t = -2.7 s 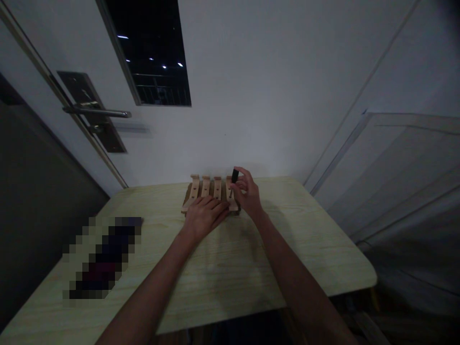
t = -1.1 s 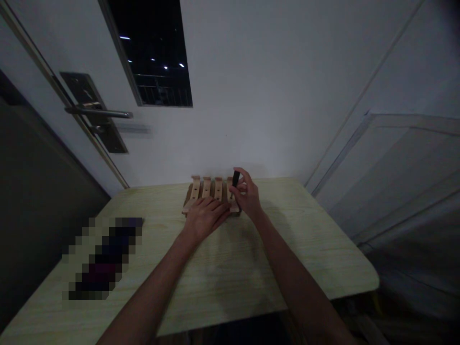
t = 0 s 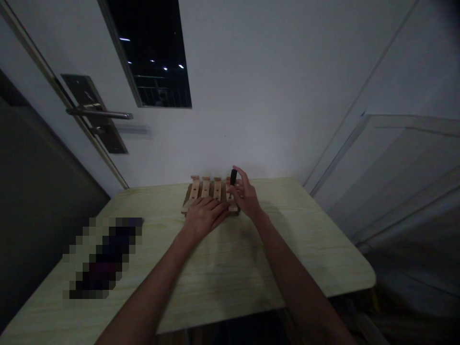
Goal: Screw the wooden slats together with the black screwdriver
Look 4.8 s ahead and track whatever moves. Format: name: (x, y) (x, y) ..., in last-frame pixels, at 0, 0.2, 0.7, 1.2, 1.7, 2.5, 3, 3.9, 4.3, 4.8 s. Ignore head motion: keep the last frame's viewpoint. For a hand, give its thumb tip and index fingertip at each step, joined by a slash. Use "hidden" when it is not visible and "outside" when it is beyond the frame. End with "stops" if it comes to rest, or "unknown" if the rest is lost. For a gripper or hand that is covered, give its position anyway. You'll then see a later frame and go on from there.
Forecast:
small black screwdriver: (233, 180) (232, 180) (232, 181) (235, 180) (232, 181) (226, 178) (219, 179) stops
left hand: (228, 212)/(227, 206) (228, 212)/(228, 206) (228, 212)/(228, 206) (228, 211)/(228, 206) (227, 211)/(228, 205) (212, 207)/(214, 206) stops
right hand: (229, 187)/(234, 168) (228, 187)/(233, 168) (233, 183)/(232, 169) (229, 185)/(235, 170) (228, 187)/(233, 170) (223, 184)/(229, 169) (216, 185)/(219, 170) (219, 185)/(217, 172) (217, 185)/(217, 172) (218, 179)/(216, 172)

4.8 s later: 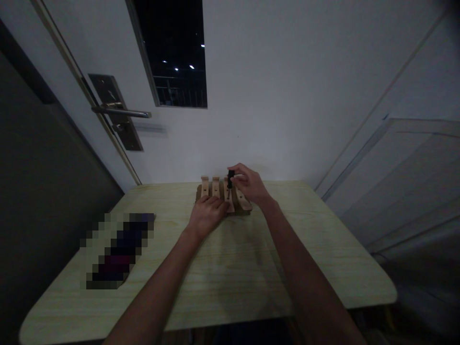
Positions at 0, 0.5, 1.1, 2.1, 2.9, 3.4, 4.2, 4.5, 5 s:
right hand: (231, 179)/(229, 172) (228, 178)/(229, 172) (227, 176)/(228, 173) (225, 178)/(226, 175) (232, 181)/(223, 170) (232, 181)/(222, 170) (230, 180)/(226, 174) (225, 179)/(224, 173) (222, 175)/(229, 174)

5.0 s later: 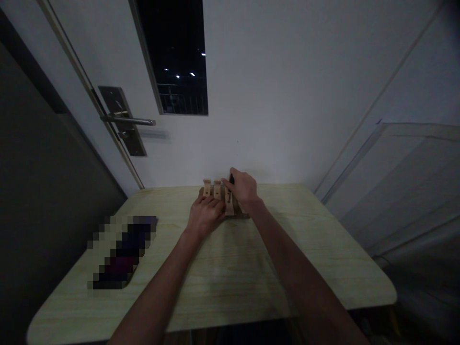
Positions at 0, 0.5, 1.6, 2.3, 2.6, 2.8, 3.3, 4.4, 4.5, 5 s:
left hand: (224, 209)/(221, 210) (224, 210)/(221, 210) (224, 210)/(221, 210) (228, 213)/(222, 211) (198, 191)/(201, 182) (198, 190)/(203, 186) (207, 197)/(201, 191) (200, 197)/(201, 193) stops
right hand: (223, 178)/(229, 178) (225, 179)/(229, 178) (224, 174)/(228, 183) (230, 183)/(224, 174) (231, 183)/(225, 175) (230, 183)/(225, 175) (229, 184)/(224, 178) (225, 188)/(228, 181) (226, 187)/(230, 178) (229, 188)/(222, 176)

